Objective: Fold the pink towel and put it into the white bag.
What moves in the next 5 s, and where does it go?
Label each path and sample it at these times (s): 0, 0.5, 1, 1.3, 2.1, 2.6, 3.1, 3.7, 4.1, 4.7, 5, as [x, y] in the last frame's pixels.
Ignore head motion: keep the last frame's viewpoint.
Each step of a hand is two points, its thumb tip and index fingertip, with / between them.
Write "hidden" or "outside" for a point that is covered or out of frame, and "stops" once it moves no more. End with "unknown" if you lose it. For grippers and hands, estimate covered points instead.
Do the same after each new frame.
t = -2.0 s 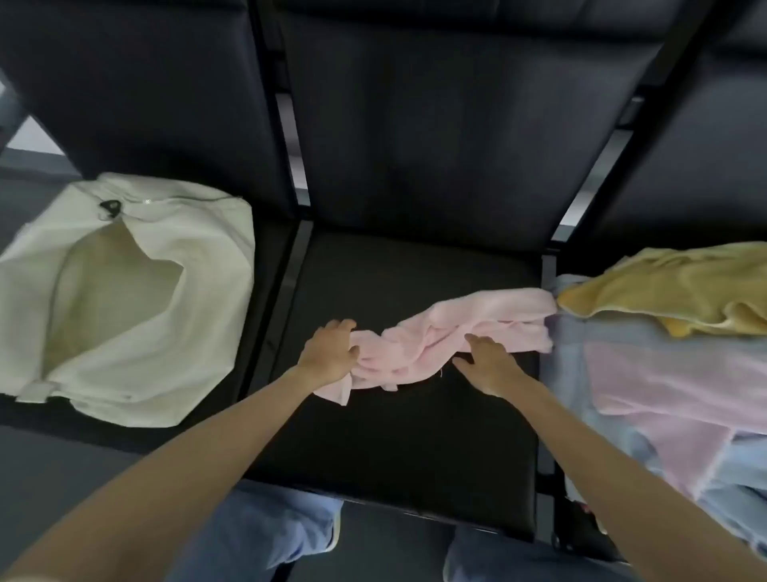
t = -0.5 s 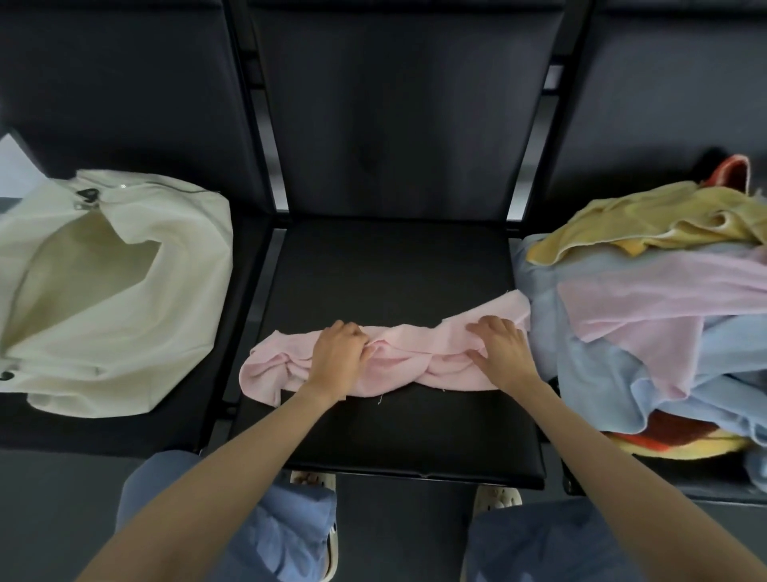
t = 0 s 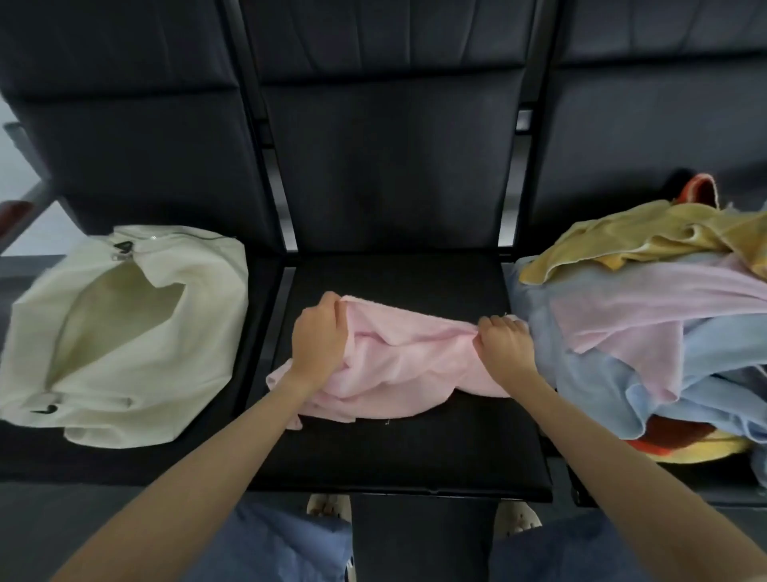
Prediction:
pink towel: [401, 360] [395, 348] [391, 359] [380, 361] [378, 356] [375, 356] [377, 381] [413, 379] [385, 376] [361, 408] [381, 336]
left hand: [339, 298]/[344, 309] [304, 266]/[311, 262] [301, 278]/[310, 274] [310, 273]/[320, 272] [302, 282]/[311, 280] [287, 287]/[299, 285] [236, 298]/[245, 311] [254, 310]/[255, 312] [166, 186]/[181, 181] [166, 198]/[190, 202] [203, 178]/[225, 183]
right hand: [483, 339]/[484, 335] [506, 356]/[495, 344] [441, 409]/[430, 410] [371, 408]/[362, 407] [353, 394]/[353, 399] [342, 384]/[353, 384] [472, 353]/[472, 357] [590, 291]/[594, 307] [591, 294]/[615, 311] [522, 374]/[567, 394] [534, 256]/[539, 244]

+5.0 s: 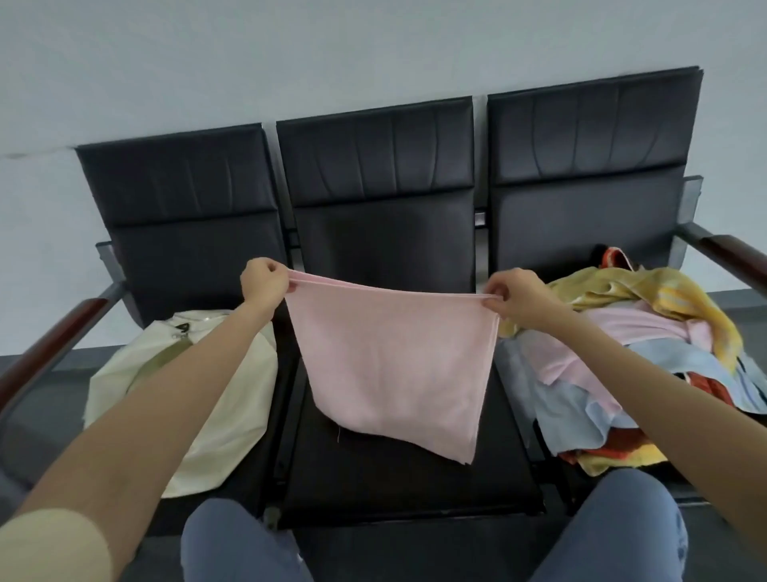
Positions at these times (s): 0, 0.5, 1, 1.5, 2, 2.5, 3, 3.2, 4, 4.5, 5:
pink towel: [393, 362] [394, 309] [405, 400] [403, 402] [403, 400] [404, 400] [398, 403] [417, 407] [400, 418] [398, 416] [388, 419]
left hand: [276, 268]/[287, 271] [292, 302]/[307, 299] [308, 471]/[314, 474] [424, 486]/[421, 454] [477, 459]/[476, 457] [475, 449]/[467, 453] [458, 461]/[453, 461] [477, 468]/[478, 466] [367, 452]/[368, 452] [396, 460]/[382, 461] [356, 463]/[343, 467]
right hand: [485, 301]/[486, 294] [498, 302]/[492, 300] [490, 461]/[483, 459] [491, 467]/[488, 459] [490, 465]/[497, 457] [483, 394]/[486, 403] [477, 360]/[480, 363] [487, 350]/[496, 352] [394, 344]/[400, 346] [404, 342]/[405, 346] [368, 349]/[376, 347]

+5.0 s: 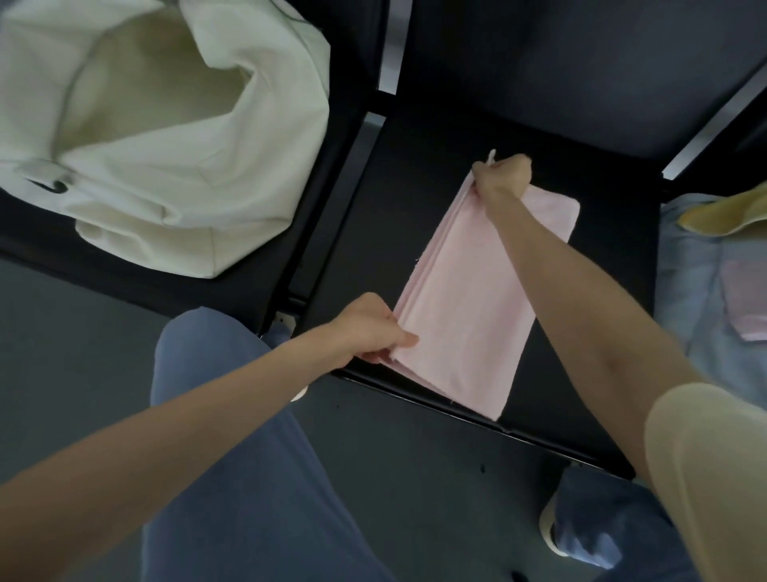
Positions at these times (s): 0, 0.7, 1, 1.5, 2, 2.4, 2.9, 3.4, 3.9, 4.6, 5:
pink towel: [473, 288] [488, 298] [498, 321] [527, 358] [505, 313] [498, 308] [508, 357] [505, 339] [487, 329] [331, 223] [93, 35]
left hand: [414, 337]/[396, 338] [400, 338]/[382, 341] [409, 357]/[399, 360] [420, 343]/[432, 358] [435, 283]/[437, 286] [424, 353]/[437, 321] [438, 379]/[418, 386] [446, 279]/[428, 260] [438, 310]/[405, 273] [276, 187]/[252, 175] [52, 34]/outside
right hand: [476, 164]/[488, 166] [501, 356]/[531, 362] [517, 387]/[525, 399] [571, 407]/[548, 391] [553, 337]/[537, 330] [511, 389]/[512, 329] [543, 403]/[540, 407] [560, 304]/[566, 295] [526, 322]/[551, 311] [400, 212]/[431, 187] [191, 57]/[162, 59]

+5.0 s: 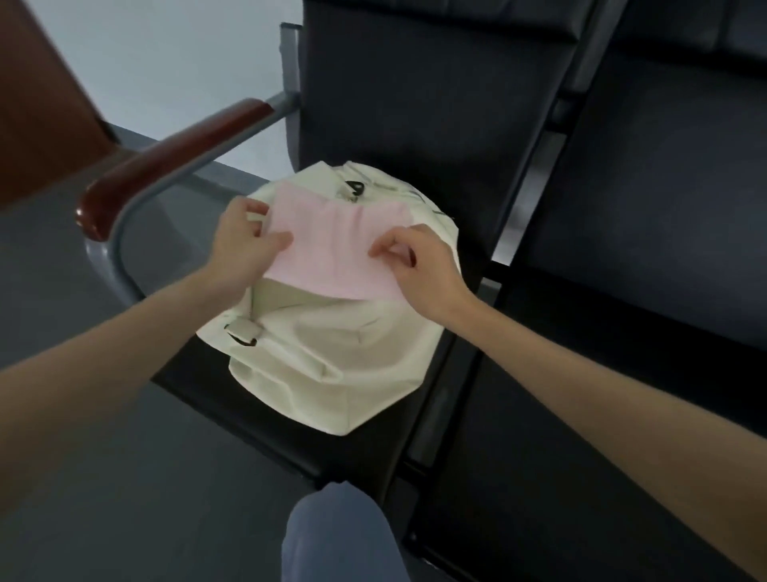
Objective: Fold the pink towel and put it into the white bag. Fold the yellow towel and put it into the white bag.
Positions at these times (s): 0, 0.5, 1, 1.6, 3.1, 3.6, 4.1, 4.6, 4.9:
pink towel: [336, 246] [339, 254] [344, 261] [354, 248] [354, 237] [335, 239] stops
left hand: [291, 234]/[270, 210] [310, 241]/[303, 230] [363, 285]/[348, 250] [376, 254]/[355, 229] [347, 252]/[345, 227] [532, 287]/[521, 251] outside outside outside
right hand: [393, 258]/[372, 260] [335, 269]/[345, 258] [402, 259]/[400, 245] [420, 247]/[420, 239] [416, 249]/[425, 241] [692, 386]/[693, 325] outside outside outside

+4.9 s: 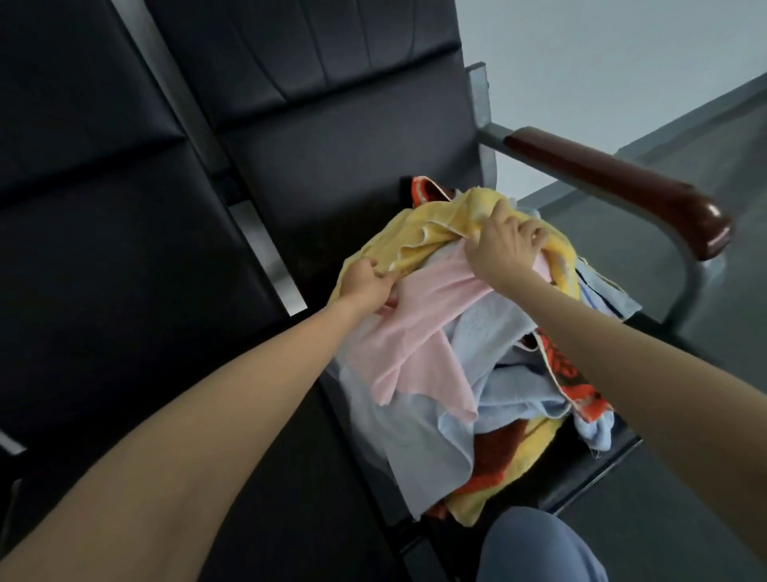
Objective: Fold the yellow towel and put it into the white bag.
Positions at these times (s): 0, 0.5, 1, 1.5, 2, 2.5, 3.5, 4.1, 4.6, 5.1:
yellow towel with white trim: [449, 226] [447, 226] [400, 242] [293, 394] [270, 510] [288, 509] [289, 524] [296, 516] [285, 538] [285, 541]
left hand: [395, 270]/[383, 264] [392, 281]/[393, 281] [307, 225]/[319, 220] [127, 407]/[115, 411] outside outside outside outside outside outside
right hand: [479, 239]/[502, 212] [493, 227]/[495, 235] [466, 263]/[475, 303] [245, 498]/[295, 548] [215, 543]/[261, 550] outside/[186, 564] outside outside outside outside

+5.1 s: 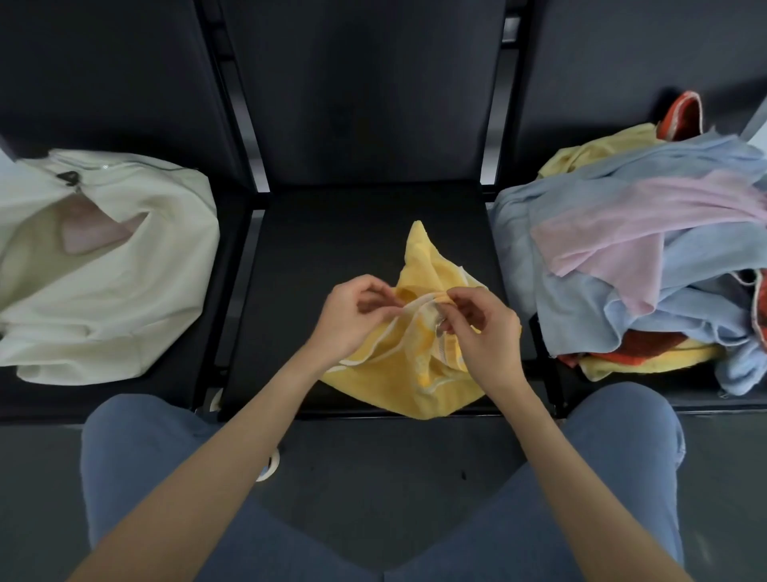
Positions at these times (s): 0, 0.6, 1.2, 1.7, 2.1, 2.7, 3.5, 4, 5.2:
yellow towel with white trim: [413, 336] [410, 339] [376, 263] [356, 333] [356, 182] [379, 320] [374, 313] [376, 309] [369, 317]
left hand: [401, 311]/[395, 297] [313, 359]/[313, 361] [115, 84]/[114, 80] [109, 139]/[135, 148] [106, 38]/[134, 46] [255, 376]/[258, 383] [439, 394]/[432, 389] [440, 394]/[424, 405] [365, 393]/[364, 397]
right hand: [443, 304]/[443, 295] [468, 300]/[468, 293] [655, 183]/[644, 183] [582, 207]/[579, 215] [589, 85]/[589, 91] [467, 379]/[475, 383] [475, 298]/[475, 301] [477, 261]/[483, 264] [406, 200]/[417, 203]

